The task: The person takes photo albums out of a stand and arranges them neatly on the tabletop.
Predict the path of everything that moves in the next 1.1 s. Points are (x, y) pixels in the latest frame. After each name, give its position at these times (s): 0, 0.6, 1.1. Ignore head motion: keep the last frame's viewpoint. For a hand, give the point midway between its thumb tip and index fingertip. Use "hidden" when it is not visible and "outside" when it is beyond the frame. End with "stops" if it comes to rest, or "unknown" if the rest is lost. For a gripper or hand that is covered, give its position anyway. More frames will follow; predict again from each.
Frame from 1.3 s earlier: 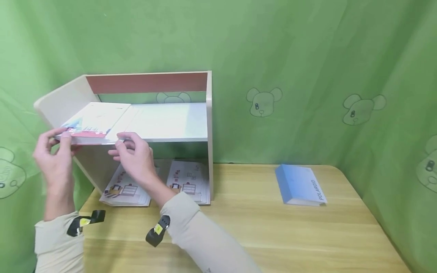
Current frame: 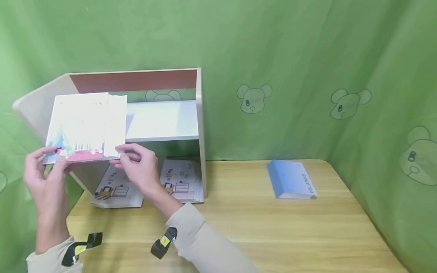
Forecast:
stack of white photo albums with blue tent cover: (87, 127) (85, 140) (94, 142)
left hand: (75, 153) (81, 165) (92, 168)
right hand: (130, 151) (138, 153) (142, 152)

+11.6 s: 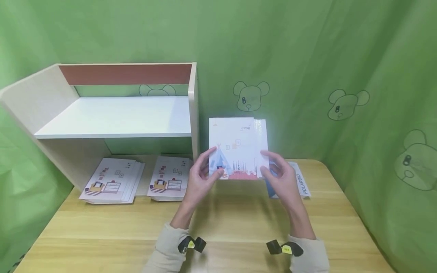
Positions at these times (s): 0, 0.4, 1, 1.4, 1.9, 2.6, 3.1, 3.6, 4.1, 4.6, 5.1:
stack of white photo albums with blue tent cover: (238, 148) (238, 150) (238, 152) (238, 155) (237, 158) (237, 165) (236, 169) (235, 172) (235, 175) stops
left hand: (230, 159) (231, 159) (232, 161) (233, 164) (232, 166) (232, 170) (232, 173) (231, 176) (231, 179) stops
right hand: (272, 159) (271, 160) (271, 163) (270, 165) (268, 167) (268, 172) (267, 175) (265, 178) (264, 180) (265, 182) (265, 184)

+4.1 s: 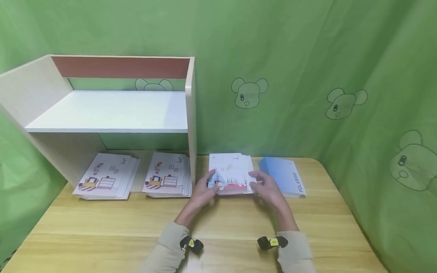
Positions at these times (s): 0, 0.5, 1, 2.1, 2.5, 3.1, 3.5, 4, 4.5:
left hand: (228, 177) (228, 178) (228, 180) (228, 180) (228, 180) (229, 186) (226, 192) (219, 190) (209, 188)

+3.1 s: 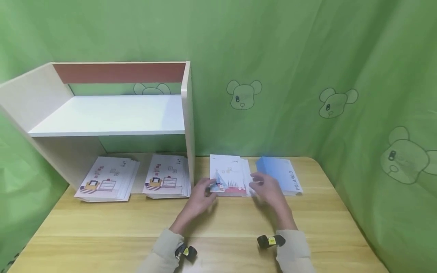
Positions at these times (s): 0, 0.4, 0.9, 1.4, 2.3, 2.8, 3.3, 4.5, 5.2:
left hand: (227, 185) (224, 191) (217, 189) (208, 187) (183, 183) (169, 181) (156, 181) (160, 183) (162, 184)
right hand: (261, 178) (261, 175) (259, 173) (255, 173) (246, 174) (237, 177) (230, 184) (206, 191) (199, 192)

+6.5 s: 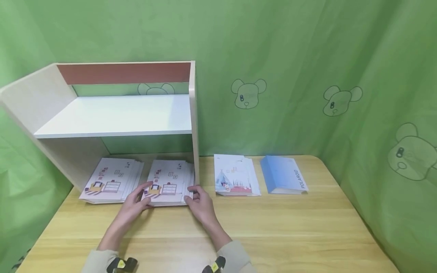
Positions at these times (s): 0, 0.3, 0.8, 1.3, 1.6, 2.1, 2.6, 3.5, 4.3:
stack of white photo albums with yellow armchair cover: (169, 182) (167, 184) (166, 186) (166, 185) (165, 185) (164, 184) (161, 183) (158, 183) (154, 179)
left hand: (163, 189) (162, 191) (161, 191) (159, 193) (158, 193) (157, 195) (154, 196) (149, 199) (144, 199)

